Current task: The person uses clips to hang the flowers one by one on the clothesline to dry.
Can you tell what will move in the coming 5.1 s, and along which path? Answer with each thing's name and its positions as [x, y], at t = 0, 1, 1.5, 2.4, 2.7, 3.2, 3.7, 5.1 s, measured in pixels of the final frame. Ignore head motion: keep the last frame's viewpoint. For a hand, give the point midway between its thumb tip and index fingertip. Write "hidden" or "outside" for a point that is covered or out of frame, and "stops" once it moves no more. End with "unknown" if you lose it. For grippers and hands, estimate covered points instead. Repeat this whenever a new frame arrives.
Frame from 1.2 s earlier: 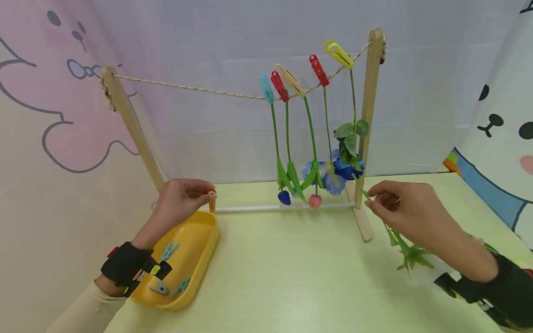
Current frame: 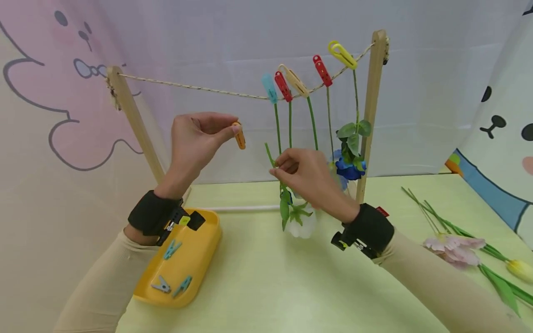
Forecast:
orange clip: [239, 135] [257, 88] [254, 84] [258, 92] stops
white flower with leafy stem: [288, 199] [270, 158] [273, 155] [270, 151] stops
left hand: [237, 123] [254, 71] [254, 68] [256, 78] [257, 81] [252, 83] [234, 115] [206, 218]
right hand: [273, 171] [262, 134] [266, 128] [262, 124] [263, 125] [273, 132] [310, 155] [432, 209]

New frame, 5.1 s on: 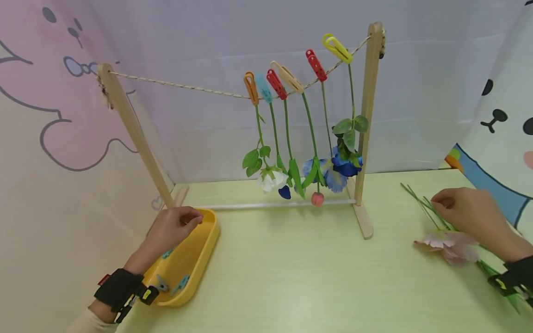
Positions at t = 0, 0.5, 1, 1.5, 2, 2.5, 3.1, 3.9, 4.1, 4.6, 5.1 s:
light blue clip: [167, 254] [167, 254] [167, 254] [167, 254] [172, 254] [175, 253] [195, 224] [214, 198] [218, 190] [222, 173] [223, 150]
large ruffled pink flower: [444, 241] [444, 241] [444, 241] [444, 242] [444, 252] [444, 259] [434, 251] [360, 240] [335, 236] [291, 224] [264, 211]
left hand: [201, 220] [193, 231] [185, 233] [179, 238] [184, 246] [181, 240] [200, 218] [213, 193] [217, 183] [220, 164] [221, 142]
right hand: [431, 207] [435, 225] [430, 226] [433, 227] [430, 233] [430, 228] [424, 218] [356, 213] [332, 209] [287, 199] [255, 186]

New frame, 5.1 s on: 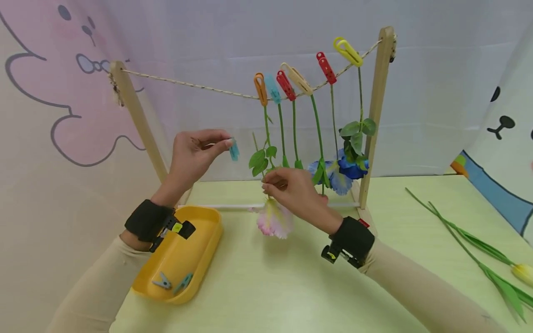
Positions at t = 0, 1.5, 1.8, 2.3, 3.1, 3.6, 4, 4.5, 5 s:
light blue clip: [234, 149] [239, 86] stops
large ruffled pink flower: [272, 210] [257, 177] [258, 176] [261, 176] [261, 179] stops
left hand: [229, 141] [232, 72] [233, 71] [236, 75] [234, 79] [214, 117] [211, 172] [209, 215] [201, 240]
right hand: [262, 186] [249, 152] [251, 151] [252, 150] [258, 156] [289, 176] [332, 189] [386, 193] [429, 214]

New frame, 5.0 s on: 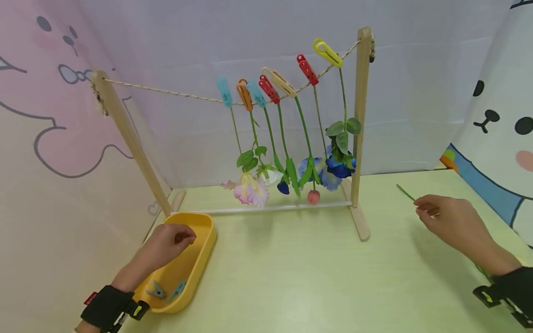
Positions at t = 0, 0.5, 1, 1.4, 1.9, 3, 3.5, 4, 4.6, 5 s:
light blue clip: [177, 291] [177, 291] [177, 291] [177, 293] [174, 286] hidden [192, 260] [190, 258] [187, 228] [184, 216]
peach-pink tulip: [481, 268] [481, 268] [474, 263] [478, 263] [484, 265] [473, 261] [462, 261] [471, 264] [458, 260] [443, 251]
left hand: [194, 240] [195, 247] [188, 277] [186, 287] [185, 281] unknown
right hand: [415, 209] [432, 215] [435, 226] [447, 228] [457, 234] [451, 243] [445, 240] [446, 246] [434, 236] [419, 225]

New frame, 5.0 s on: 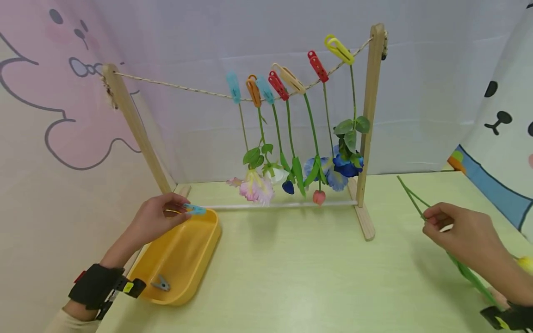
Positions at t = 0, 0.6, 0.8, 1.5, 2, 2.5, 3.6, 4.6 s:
light blue clip: [195, 210] [203, 180] [203, 168] [212, 147] [205, 111] [211, 87] [223, 95] [220, 90]
peach-pink tulip: [450, 253] [359, 223] [321, 221] [240, 186] [233, 166] [233, 157] stops
left hand: [188, 211] [197, 180] [198, 168] [202, 140] [195, 103] [202, 78] [216, 82] [201, 118]
right hand: [423, 222] [347, 208] [310, 205] [235, 179] [226, 155] [227, 145] [231, 143] [261, 173]

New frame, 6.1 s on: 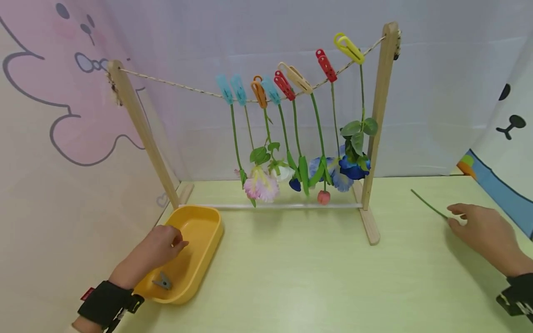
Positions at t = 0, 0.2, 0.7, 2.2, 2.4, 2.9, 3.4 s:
grey-blue clip: [162, 281] [162, 281] [169, 280] [170, 283] [174, 277] [190, 245] [200, 215]
yellow tulip: [441, 215] [441, 215] [452, 226] [430, 239] [429, 237] [441, 227] [422, 232]
left hand: [184, 246] [181, 250] [176, 260] [176, 266] [179, 261] [193, 241] [199, 210]
right hand: [448, 215] [452, 216] [453, 222] [434, 233] [431, 228] [437, 218] [424, 198]

